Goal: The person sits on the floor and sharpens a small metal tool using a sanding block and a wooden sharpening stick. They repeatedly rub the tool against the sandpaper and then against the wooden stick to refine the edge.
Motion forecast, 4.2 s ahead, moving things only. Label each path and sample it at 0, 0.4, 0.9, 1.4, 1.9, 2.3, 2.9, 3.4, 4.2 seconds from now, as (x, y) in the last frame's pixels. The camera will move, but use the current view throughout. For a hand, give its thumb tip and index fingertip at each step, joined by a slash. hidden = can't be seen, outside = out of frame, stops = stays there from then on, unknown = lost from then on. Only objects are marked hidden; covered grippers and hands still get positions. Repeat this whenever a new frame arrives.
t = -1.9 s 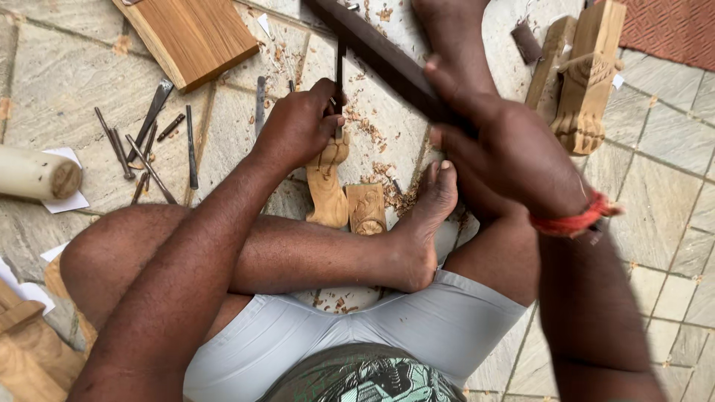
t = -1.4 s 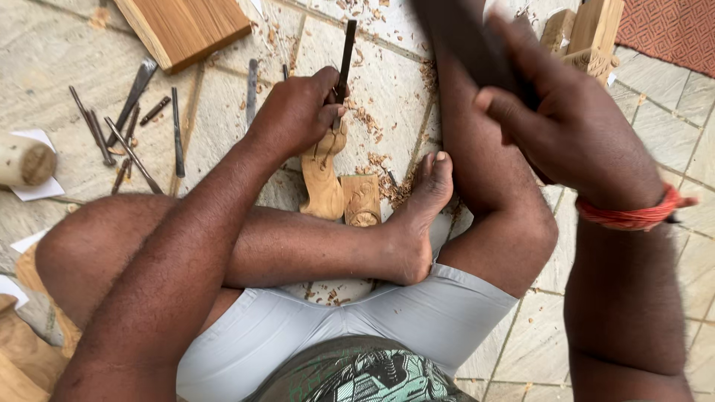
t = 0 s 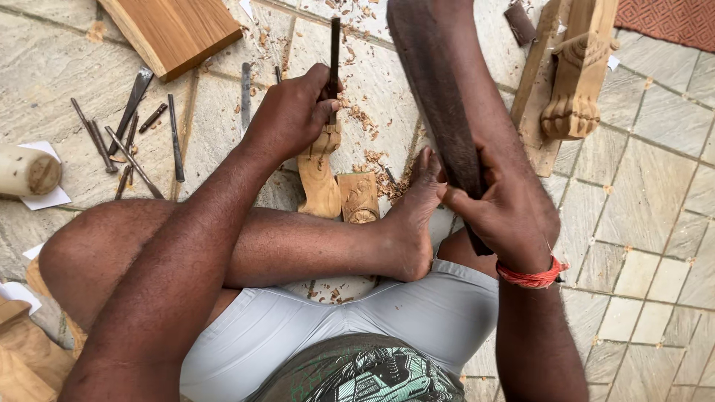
small flat metal chisel: (334, 65) (345, 67) (353, 72) (323, 64) (334, 70) (335, 69) (341, 76) (353, 96) (409, 83)
dark wooden mallet stick: (441, 112) (428, 56) (433, 51) (438, 72) (422, 54) (399, 53) (393, 54) (423, 66) (448, 33)
left hand: (339, 106)/(332, 93) (342, 106)/(336, 90) (345, 112)/(340, 95) (329, 101)/(324, 92) (333, 104)/(329, 91) (333, 106)/(326, 94) (333, 107)/(327, 98) (341, 127)/(341, 112) outside
right hand: (442, 191)/(455, 143) (441, 116)/(456, 44) (446, 106)/(454, 26) (435, 129)/(469, 66) (433, 111)/(444, 39) (438, 97)/(446, 37) (440, 120)/(451, 47) (414, 107)/(430, 84) (416, 98)/(414, 80)

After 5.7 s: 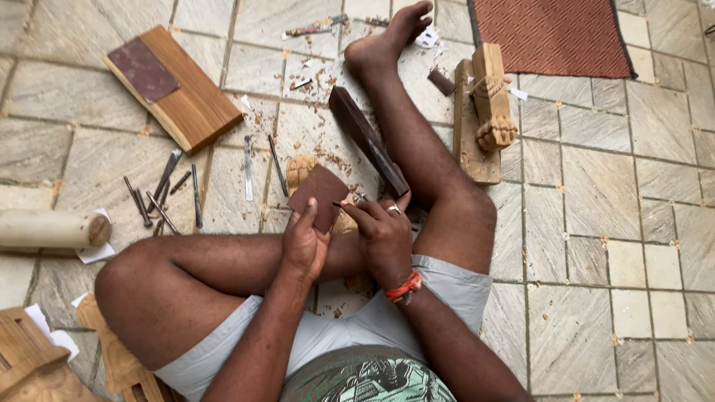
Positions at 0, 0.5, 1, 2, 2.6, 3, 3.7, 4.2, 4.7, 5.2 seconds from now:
small flat metal chisel: (345, 207) (338, 210) (341, 198) (339, 192) (333, 212) (331, 213) (330, 216) (372, 210) (370, 219) (372, 223)
curled reddish-brown sandpaper: (318, 197) (314, 194) (313, 189) (309, 181) (311, 194) (311, 190) (312, 190) (315, 193) (319, 194) (323, 194)
left hand: (311, 201)/(319, 191) (304, 196)/(317, 186) (307, 195)/(319, 189) (304, 194)/(311, 183) (302, 192)/(310, 179) (303, 190)/(310, 176) (303, 185)/(310, 171) (308, 198)/(319, 190) (314, 198)/(328, 191) (317, 198)/(327, 196)
right hand: (362, 219)/(346, 202) (346, 221)/(338, 207) (346, 208)/(343, 201) (349, 217)/(346, 210) (350, 210)/(343, 203) (341, 212)/(333, 199) (340, 216)/(330, 202) (380, 196)/(373, 186) (381, 207)/(372, 189) (382, 210)/(372, 187)

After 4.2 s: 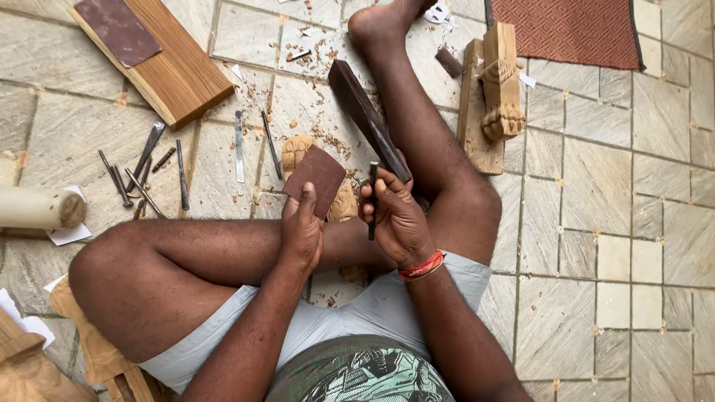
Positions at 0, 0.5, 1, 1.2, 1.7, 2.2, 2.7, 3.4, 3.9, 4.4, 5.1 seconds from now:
small flat metal chisel: (372, 201) (374, 212) (375, 215) (367, 199) (342, 198) (333, 201) (331, 216) (327, 222) (329, 221) (332, 201) (371, 209)
left hand: (304, 185)/(315, 176) (311, 185)/(324, 179) (314, 185)/(323, 184) (313, 183)/(322, 183) (311, 184)/(323, 183) (308, 184)/(317, 174) (304, 185)/(308, 170) (300, 188)/(301, 170) (299, 183)/(300, 167) (298, 181)/(302, 169) (304, 183)/(315, 177)
right hand: (381, 187)/(375, 176) (385, 199)/(377, 180) (387, 202)/(377, 178) (373, 198)/(366, 179) (341, 206)/(338, 201) (340, 206)/(334, 193) (342, 203)/(332, 193) (339, 206)/(331, 193) (354, 205)/(356, 188) (346, 196)/(336, 180) (381, 188)/(368, 175)

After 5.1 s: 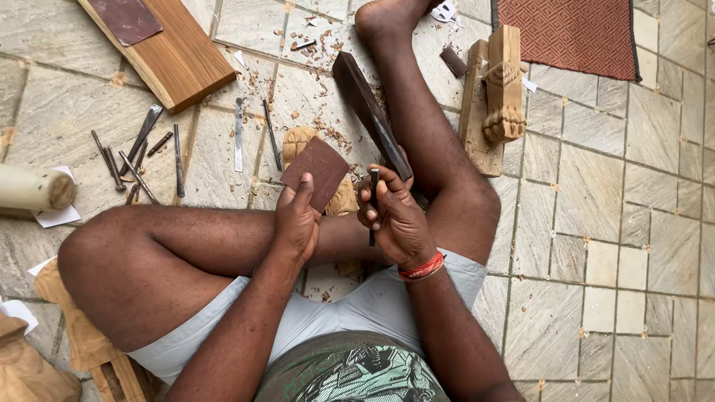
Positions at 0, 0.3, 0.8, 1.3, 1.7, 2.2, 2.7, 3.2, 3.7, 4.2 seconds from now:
small flat metal chisel: (373, 205) (372, 207) (373, 209) (379, 191) (412, 200) (413, 201) (335, 137) (263, 78) (284, 130) (282, 122)
curled reddish-brown sandpaper: (315, 172) (319, 173) (318, 173) (345, 180) (392, 156) (391, 159) (258, 150) (235, 125) (239, 136) (239, 138)
flat wooden board: (158, 41) (158, 41) (158, 41) (158, 41) (161, 5) (190, 50) (192, 103) stops
worn purplish sandpaper: (125, 18) (125, 18) (125, 18) (125, 18) (125, 18) (155, 20) (161, 69) (162, 79) stops
left hand: (305, 176)/(316, 171) (309, 175)/(321, 172) (309, 175)/(318, 174) (335, 186)/(340, 183) (230, 44)/(138, 26) (249, 99)/(165, 48) (175, 106)/(168, 91) (219, 150)/(210, 129) (219, 155)/(224, 127) (240, 156)/(234, 128)
right hand: (384, 185)/(372, 171) (384, 188)/(371, 172) (384, 186)/(368, 165) (369, 190)/(370, 185) (410, 172)/(406, 173) (406, 175)/(404, 177) (284, 139)/(280, 134) (257, 80)/(262, 84) (255, 140)/(257, 135) (257, 138)/(258, 139)

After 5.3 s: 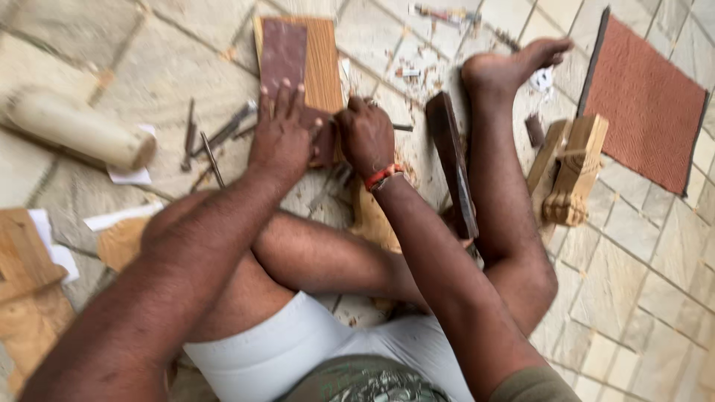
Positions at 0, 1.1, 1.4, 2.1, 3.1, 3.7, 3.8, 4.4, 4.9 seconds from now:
small flat metal chisel: (374, 123) (365, 146) (372, 134) (367, 130) (371, 127) (394, 160) (408, 198) (449, 312) (456, 309)
left hand: (316, 159)/(318, 129) (318, 160)/(318, 128) (320, 162)/(318, 129) (314, 154)/(319, 121) (321, 148)/(322, 118) (325, 152)/(325, 122) (330, 146)/(330, 119) (461, 309)/(465, 287) (463, 318)/(467, 297)
right hand: (343, 136)/(342, 138) (343, 141)/(345, 142) (348, 148)/(347, 150) (345, 141)/(349, 144) (349, 135)/(350, 138) (400, 140)/(388, 138) (422, 178)/(412, 174) (456, 288)/(440, 276) (453, 296)/(439, 284)

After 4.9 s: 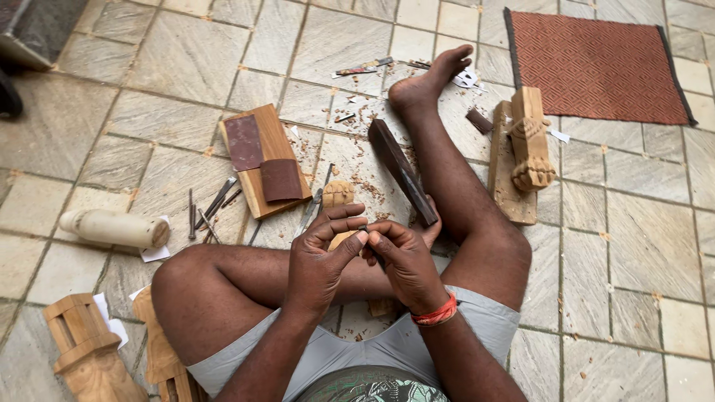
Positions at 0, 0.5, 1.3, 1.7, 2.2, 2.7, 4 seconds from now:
small flat metal chisel: (372, 241) (359, 236) (354, 169) (305, 134) (301, 165) (302, 144) (302, 142)
worn purplish sandpaper: (244, 143) (244, 143) (244, 143) (252, 145) (246, 146) (275, 140) (276, 142)
left hand: (363, 238)/(365, 222) (355, 242)/(349, 224) (243, 150)/(246, 126) (253, 134)/(241, 104) (240, 130)/(228, 121) (275, 146)/(268, 125) (279, 165)/(268, 129)
right hand: (375, 236)/(364, 233) (368, 243)/(359, 238) (356, 178)/(351, 167) (302, 138)/(296, 129) (304, 170)/(299, 161) (304, 148)/(298, 144) (307, 150)/(287, 138)

